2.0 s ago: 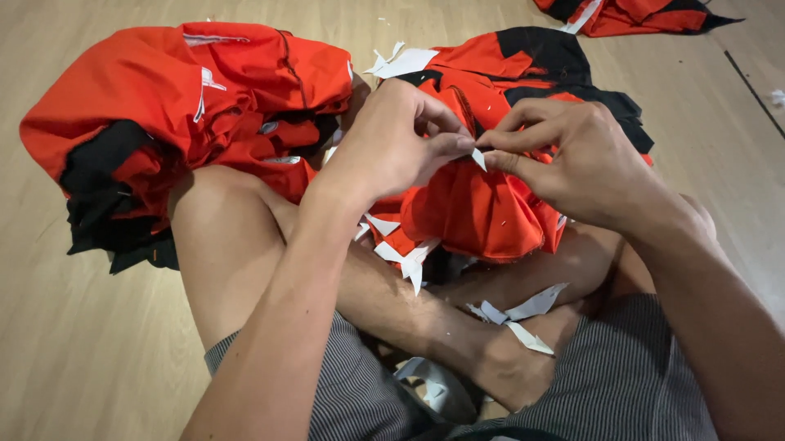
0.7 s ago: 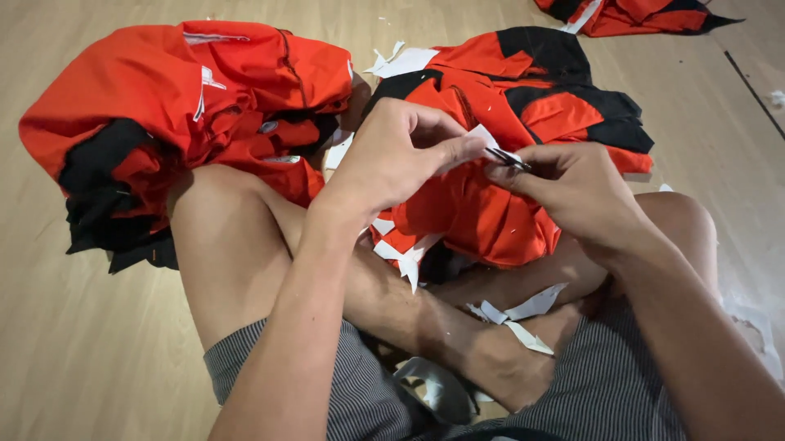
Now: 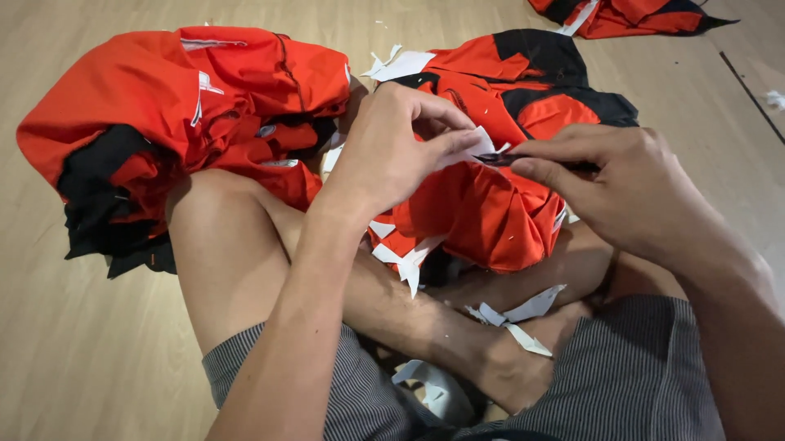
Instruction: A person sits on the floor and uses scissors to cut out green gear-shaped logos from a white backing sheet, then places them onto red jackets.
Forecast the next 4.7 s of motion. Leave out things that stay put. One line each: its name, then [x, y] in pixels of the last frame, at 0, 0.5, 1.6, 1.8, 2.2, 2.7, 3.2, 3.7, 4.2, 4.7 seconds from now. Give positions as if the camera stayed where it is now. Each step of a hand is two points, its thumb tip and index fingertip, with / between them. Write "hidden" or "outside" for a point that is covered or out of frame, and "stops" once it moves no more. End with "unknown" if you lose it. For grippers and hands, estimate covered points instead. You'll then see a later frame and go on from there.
black thread snips: [505, 159] [498, 152] [496, 155] [493, 156] [494, 150] [527, 166] [518, 155] [536, 165] [531, 171] [525, 165]
white backing strip: [476, 143] [484, 140] [483, 143] [484, 143] [489, 136] [487, 123] [498, 145] [511, 159] [520, 155] [516, 153]
left hand: [472, 144]/[476, 135] [481, 142]/[481, 138] [481, 144]/[479, 142] [484, 148]/[482, 137] [489, 128]/[481, 132] [465, 118]/[466, 123] [459, 147]/[465, 149] [477, 160]/[482, 166] [489, 154]/[490, 162] [490, 158]/[491, 157]
right hand: [533, 172]/[523, 155] [506, 168]/[499, 157] [507, 169]/[503, 155] [509, 170]/[502, 159] [510, 163]/[504, 152] [491, 169]/[493, 165] [529, 170]/[518, 155] [534, 183]/[540, 179] [531, 182]/[541, 176] [527, 181]/[532, 174]

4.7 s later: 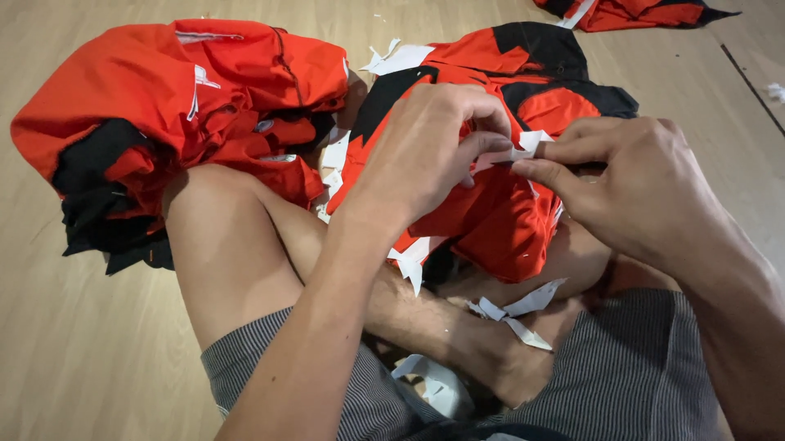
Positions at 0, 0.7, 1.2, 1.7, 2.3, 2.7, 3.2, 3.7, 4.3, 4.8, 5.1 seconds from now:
black thread snips: [530, 159] [530, 160] [562, 177] [457, 263] [642, 115] [655, 124] [650, 143] [618, 114] [640, 112] [570, 149] [554, 150]
red and black jacket with green gear logo: [493, 172] [493, 172] [484, 174] [483, 166] [492, 160] [494, 160] [495, 159] [488, 162] [490, 162] [486, 157] [485, 158]
white backing strip: [522, 147] [524, 143] [513, 109] hidden hidden hidden hidden hidden hidden hidden hidden
left hand: [496, 152]/[497, 150] [504, 147]/[505, 148] [479, 110]/[485, 94] [430, 164]/[435, 163] [488, 132]/[487, 122] [495, 157]/[495, 145] [503, 108]/[470, 196] [475, 138]/[484, 134] [508, 137]/[505, 111] [460, 153]/[468, 147] [472, 159]/[476, 144]
right hand: [532, 175]/[537, 169] [525, 171]/[529, 166] [524, 166]/[523, 192] [453, 289]/[465, 257] [549, 136]/[602, 140] [548, 136]/[606, 160] [534, 137]/[592, 166] [521, 149]/[583, 143] [525, 141]/[541, 131] [511, 156]/[537, 178] [541, 158]/[522, 126]

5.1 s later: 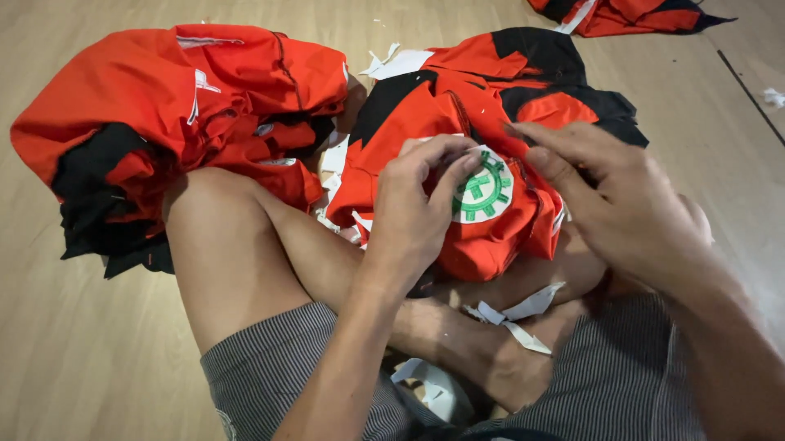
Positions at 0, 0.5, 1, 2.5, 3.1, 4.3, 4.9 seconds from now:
black thread snips: [552, 154] [527, 162] [525, 164] [548, 161] [519, 157] [615, 135] [618, 137]
left hand: [471, 164]/[476, 149] [483, 172]/[491, 149] [488, 171]/[494, 150] [466, 164]/[475, 149] [473, 176]/[485, 150] [519, 188]/[487, 147] [500, 193]/[479, 127]
right hand: [539, 162]/[521, 131] [531, 182]/[511, 153] [529, 181]/[512, 157] [517, 165]/[523, 125] [523, 175]/[508, 149] [548, 134]/[539, 137] [545, 134]/[539, 139]

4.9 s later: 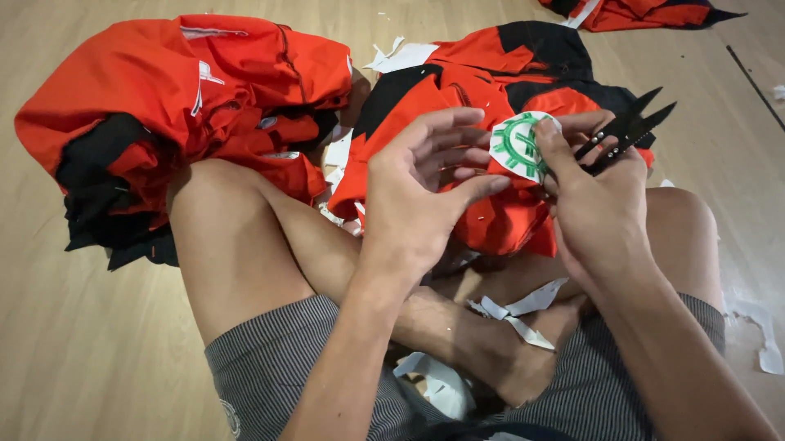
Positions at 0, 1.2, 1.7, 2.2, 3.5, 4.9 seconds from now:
black thread snips: [626, 131] [612, 154] [532, 138] [523, 159] [563, 142] [597, 142]
left hand: [504, 188]/[483, 119] [515, 166]/[510, 159] [477, 158]/[480, 153] [479, 160]/[490, 159] [475, 160]/[489, 142] [494, 167]/[441, 76]
right hand: [551, 127]/[544, 132] [533, 159]/[516, 157] [543, 156]/[530, 124] [534, 171]/[517, 151] [519, 168]/[523, 154] [521, 150]/[525, 161]

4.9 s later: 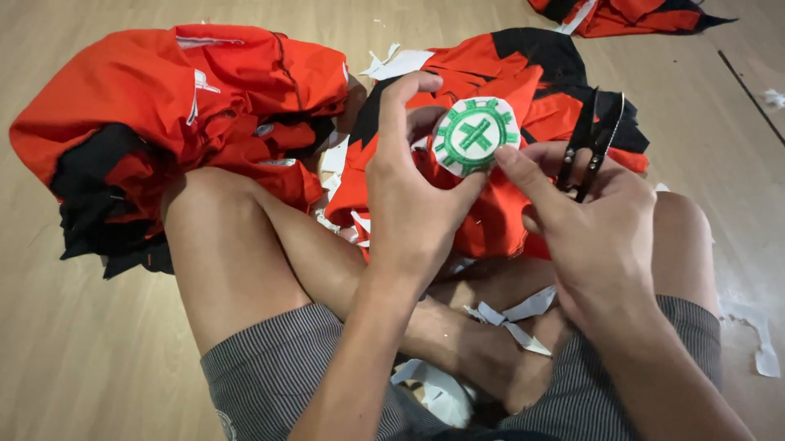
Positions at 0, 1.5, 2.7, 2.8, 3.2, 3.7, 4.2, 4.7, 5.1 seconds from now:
black thread snips: [590, 147] [538, 164] [580, 139] [585, 136] [561, 128] [522, 152] [526, 150] [579, 141] [616, 135]
left hand: [490, 171]/[436, 81] [466, 185]/[483, 155] [477, 152]/[483, 143] [483, 155]/[482, 138] [475, 154]/[483, 147] [477, 147]/[488, 134] [482, 150]/[493, 140] [469, 146]/[473, 130] [437, 121]/[453, 116]
right hand: [516, 155]/[521, 165] [502, 187]/[499, 180] [503, 162]/[510, 155] [517, 156]/[514, 155] [532, 142]/[517, 113] [520, 173]/[512, 135] [524, 164]/[518, 134] [512, 162]/[515, 155] [541, 160]/[534, 147]

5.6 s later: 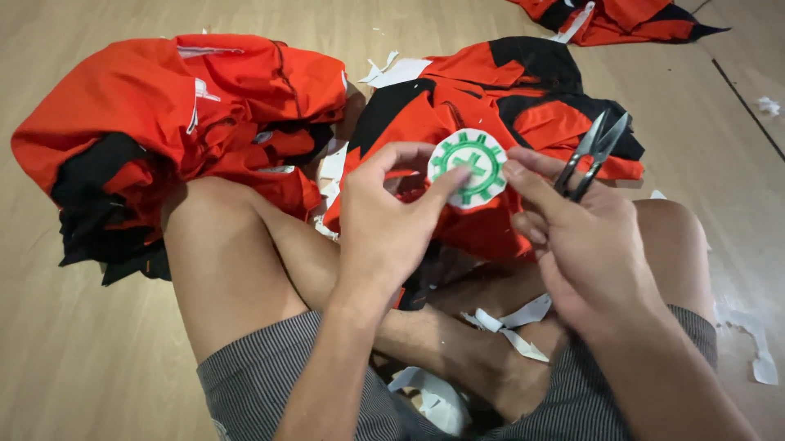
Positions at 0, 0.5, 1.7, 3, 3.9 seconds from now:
black thread snips: [592, 156] [552, 181] [679, 161] [572, 154] [580, 154]
red and black jacket with green gear logo: [481, 159] [484, 158] [494, 151] [481, 162] [478, 159]
left hand: [464, 178]/[445, 161] [441, 157]/[444, 142] [436, 173]/[427, 124] [476, 204]/[461, 210] [493, 218]/[479, 182]
right hand: [521, 177]/[515, 159] [487, 195]/[502, 186] [656, 147]/[692, 116] [533, 155]/[527, 169] [529, 152]/[525, 158]

